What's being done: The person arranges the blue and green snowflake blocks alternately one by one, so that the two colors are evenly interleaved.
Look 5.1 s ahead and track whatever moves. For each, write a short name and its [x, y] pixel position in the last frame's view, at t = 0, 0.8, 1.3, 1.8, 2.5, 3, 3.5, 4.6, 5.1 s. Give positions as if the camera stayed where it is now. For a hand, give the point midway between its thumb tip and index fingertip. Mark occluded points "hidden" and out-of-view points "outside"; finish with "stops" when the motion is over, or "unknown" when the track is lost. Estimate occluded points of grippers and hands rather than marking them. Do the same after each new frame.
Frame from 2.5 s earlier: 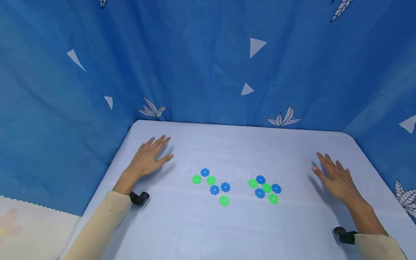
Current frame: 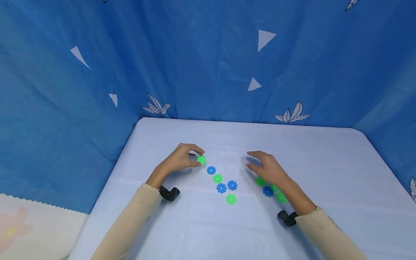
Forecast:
green snowflake block: [202, 160] [205, 149] stops
blue snowflake block: [211, 170] [211, 170] [211, 170] [209, 170] [208, 171] [211, 164] [213, 153] stops
left hand: [201, 160] [205, 149] stops
right hand: [247, 160] [217, 170] [209, 171] [208, 171] [209, 174] [209, 164] [211, 155] stops

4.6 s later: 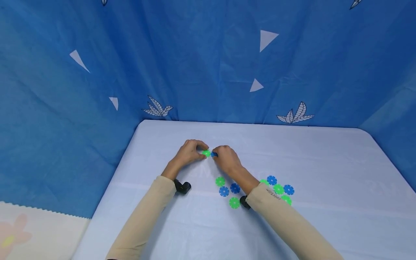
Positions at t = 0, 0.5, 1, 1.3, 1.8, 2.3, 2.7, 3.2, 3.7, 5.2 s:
green snowflake block: [235, 203] [235, 203] [235, 203] [235, 203] [235, 203] [236, 204] [235, 204] [235, 206] [233, 191] [224, 155]
left hand: [206, 153] [207, 153] [207, 153] [207, 154] [208, 153] [217, 154] stops
right hand: [212, 155] [213, 155] [222, 155] [228, 172] [237, 193] [234, 208] [233, 207] [233, 209] [231, 194] [223, 157]

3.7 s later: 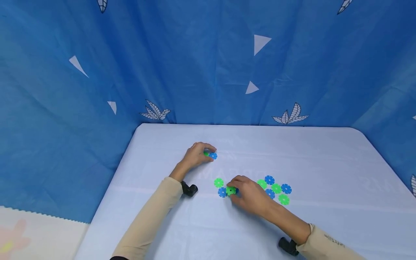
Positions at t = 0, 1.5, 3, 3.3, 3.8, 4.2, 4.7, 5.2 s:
green snowflake block: [231, 191] [221, 157] stops
left hand: [214, 156] [214, 156] [214, 156] [215, 156] [215, 155] [220, 155] [223, 158] [223, 157]
right hand: [229, 194] [220, 158] [220, 158] [220, 154] [225, 172] [232, 189] [232, 192] [232, 193]

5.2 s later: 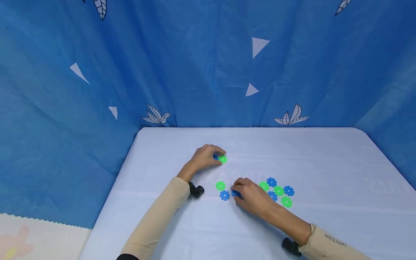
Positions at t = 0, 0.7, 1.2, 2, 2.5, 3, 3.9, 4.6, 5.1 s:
blue snowflake block: [236, 194] [233, 188] [232, 168] [230, 162] stops
right hand: [233, 196] [232, 190] [231, 169] [230, 164] [228, 163] [228, 162] [223, 187] [217, 192] [217, 188]

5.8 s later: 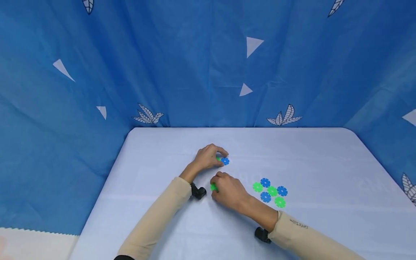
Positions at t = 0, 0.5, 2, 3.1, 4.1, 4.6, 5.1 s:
green snowflake block: [213, 187] [227, 177] [233, 163] stops
blue snowflake block: [218, 197] [218, 197] [218, 197] [217, 198] [226, 202] [235, 187] [243, 165]
left hand: [226, 161] [225, 161] [226, 162] [230, 161] [235, 162] stops
right hand: [212, 190] [225, 179] [232, 165] [216, 201] [224, 205] [234, 189] [242, 167]

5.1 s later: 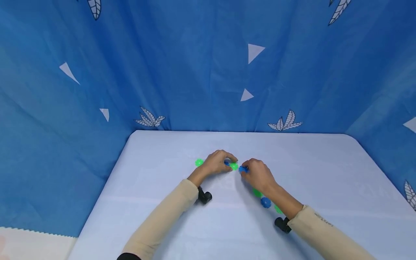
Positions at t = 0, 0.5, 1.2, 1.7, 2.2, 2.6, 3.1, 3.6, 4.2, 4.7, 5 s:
green snowflake block: [257, 193] [257, 193] [257, 193] [257, 193] [257, 193] [259, 192] [257, 192] [254, 191] [254, 191] [252, 187] [252, 181]
left hand: [235, 166] [235, 166] [236, 166] [236, 167] [235, 167] [236, 167] [244, 165] stops
right hand: [242, 172] [243, 170] [242, 169] [242, 170] [254, 179] [258, 192] [257, 194] [254, 194] [254, 194] [252, 190] [251, 184]

